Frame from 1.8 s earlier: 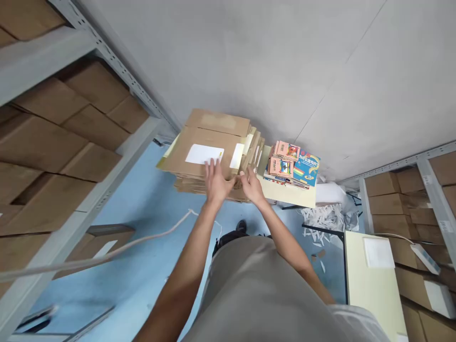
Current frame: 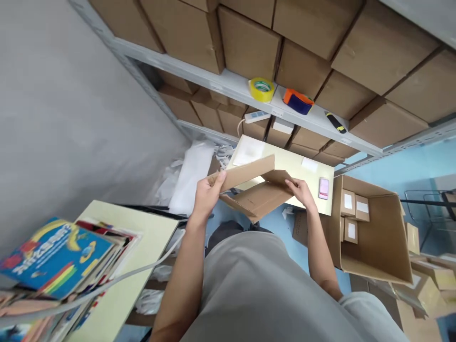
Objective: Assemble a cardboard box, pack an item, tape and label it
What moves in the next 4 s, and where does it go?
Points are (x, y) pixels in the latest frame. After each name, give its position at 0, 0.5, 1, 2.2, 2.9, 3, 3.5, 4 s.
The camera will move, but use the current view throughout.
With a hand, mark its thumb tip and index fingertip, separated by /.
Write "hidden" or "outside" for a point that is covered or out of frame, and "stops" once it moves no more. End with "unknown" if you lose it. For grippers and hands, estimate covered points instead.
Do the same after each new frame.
small cardboard box: (256, 188) (278, 160) (295, 156) (305, 151) (299, 157) (297, 158) (295, 160) (293, 163)
left hand: (225, 171)/(227, 179) (264, 164)/(259, 153) (270, 159)/(268, 165) (289, 161)/(287, 142) (282, 159)/(282, 162) (280, 158)/(278, 158) (278, 159)/(276, 162) (275, 163)/(275, 164)
right hand: (283, 180)/(286, 186) (302, 169)/(300, 181) (314, 168)/(314, 180) (307, 170)/(320, 158) (306, 170)/(309, 167) (310, 165)/(309, 168) (308, 166)/(299, 169) (301, 168)/(295, 170)

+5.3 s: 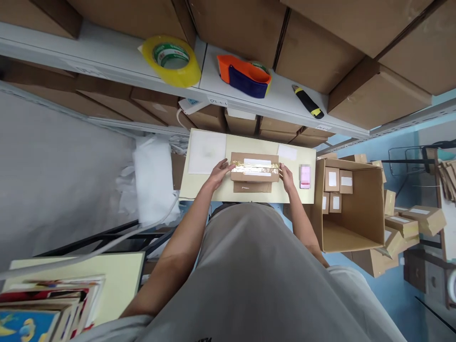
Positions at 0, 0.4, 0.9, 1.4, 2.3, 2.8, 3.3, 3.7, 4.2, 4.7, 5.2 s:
orange and blue tape dispenser: (244, 76) (244, 76) (244, 76) (245, 70) (257, 161) (265, 171) (277, 174) (278, 171) (259, 178) (256, 183) (256, 165)
left hand: (236, 164)/(230, 159) (238, 166)/(231, 161) (237, 164)/(237, 149) (234, 89)/(233, 63) (249, 179)/(248, 177) (250, 178)/(246, 169) (258, 176)/(255, 173) (263, 176)/(259, 175) (242, 173)/(239, 174) (228, 170)/(228, 172) (229, 162)/(227, 163)
right hand: (281, 163)/(276, 162) (273, 167)/(276, 162) (270, 165)/(278, 154) (248, 83)/(252, 70) (247, 176)/(250, 167) (269, 180)/(263, 174) (281, 179)/(274, 176) (285, 177)/(277, 173) (257, 190)/(264, 182) (253, 193)/(266, 191) (249, 173)/(266, 172)

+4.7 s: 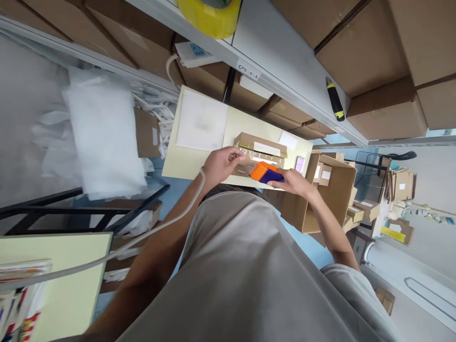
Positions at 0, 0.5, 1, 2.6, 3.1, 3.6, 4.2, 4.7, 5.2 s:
orange and blue tape dispenser: (266, 173) (271, 155) (265, 156) (287, 166) (284, 165) (289, 169) stops
left hand: (246, 158)/(242, 158) (238, 145)/(234, 145) (232, 146)/(233, 147) (237, 150)/(232, 150) (237, 150)/(233, 149) (251, 152)/(237, 143) (241, 152)/(236, 145) (219, 168)/(221, 160) (229, 136)/(229, 132)
right hand: (266, 184)/(276, 183) (267, 164)/(278, 164) (257, 163)/(271, 164) (285, 172)/(289, 170) (283, 169)/(282, 166) (274, 161)/(281, 159) (286, 161)/(283, 158) (268, 172)/(267, 174) (279, 158)/(273, 159)

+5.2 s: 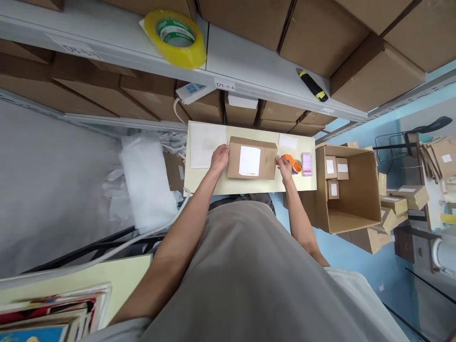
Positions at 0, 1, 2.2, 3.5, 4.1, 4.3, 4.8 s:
small cardboard box: (252, 160) (257, 160) (263, 164) (258, 160) (258, 165) (258, 166) (253, 162)
white foam-wrapped item: (207, 145) (207, 145) (207, 145) (201, 142) (228, 129) (245, 133) (260, 154)
left hand: (228, 145)/(229, 143) (245, 177)/(250, 165) (247, 172)/(235, 158) (194, 153)/(186, 152) (206, 150)/(192, 147) (222, 148)/(210, 144) (238, 150)/(245, 147)
right hand: (278, 153)/(275, 158) (260, 172)/(278, 158) (291, 167)/(287, 173) (251, 171)/(254, 165) unknown

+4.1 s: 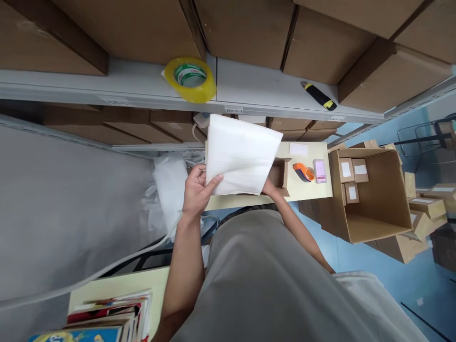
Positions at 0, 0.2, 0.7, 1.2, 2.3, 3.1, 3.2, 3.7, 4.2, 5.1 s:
small cardboard box: (270, 178) (270, 179) (265, 175) (268, 177) (264, 174) (263, 169) (263, 169) (265, 166) (263, 170) (262, 173)
white foam-wrapped item: (239, 156) (255, 157) (272, 171) (274, 172) (264, 177) (262, 173) (262, 173) (262, 173) (262, 173) hidden
left hand: (222, 175)/(210, 171) (236, 170)/(225, 166) (251, 166)/(257, 162) (253, 160)/(261, 156) (251, 166)/(256, 161) (253, 184)/(248, 167) (257, 190)/(251, 169) (260, 173)/(250, 154) (256, 174)/(256, 160) (254, 176)/(252, 169)

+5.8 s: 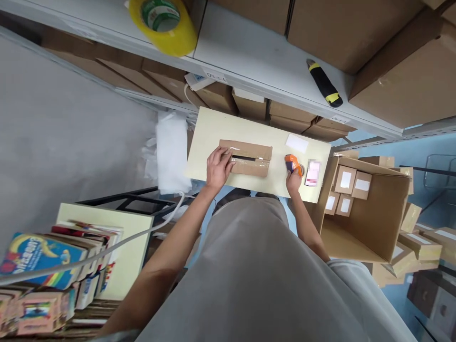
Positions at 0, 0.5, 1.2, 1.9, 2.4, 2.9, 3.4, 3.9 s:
orange and blue tape dispenser: (293, 164) (250, 152) (241, 157) (238, 156) (235, 155) stops
left hand: (234, 161)/(234, 152) (234, 160)/(236, 151) (228, 149)/(234, 153) (232, 154)/(232, 153) (229, 150)/(229, 151) (205, 149)/(206, 150) (214, 146)/(213, 147) (221, 145)/(220, 145)
right hand: (289, 167)/(291, 167) (248, 158)/(257, 160) (235, 163)/(251, 161) (231, 161)/(248, 160) (225, 159)/(244, 160) stops

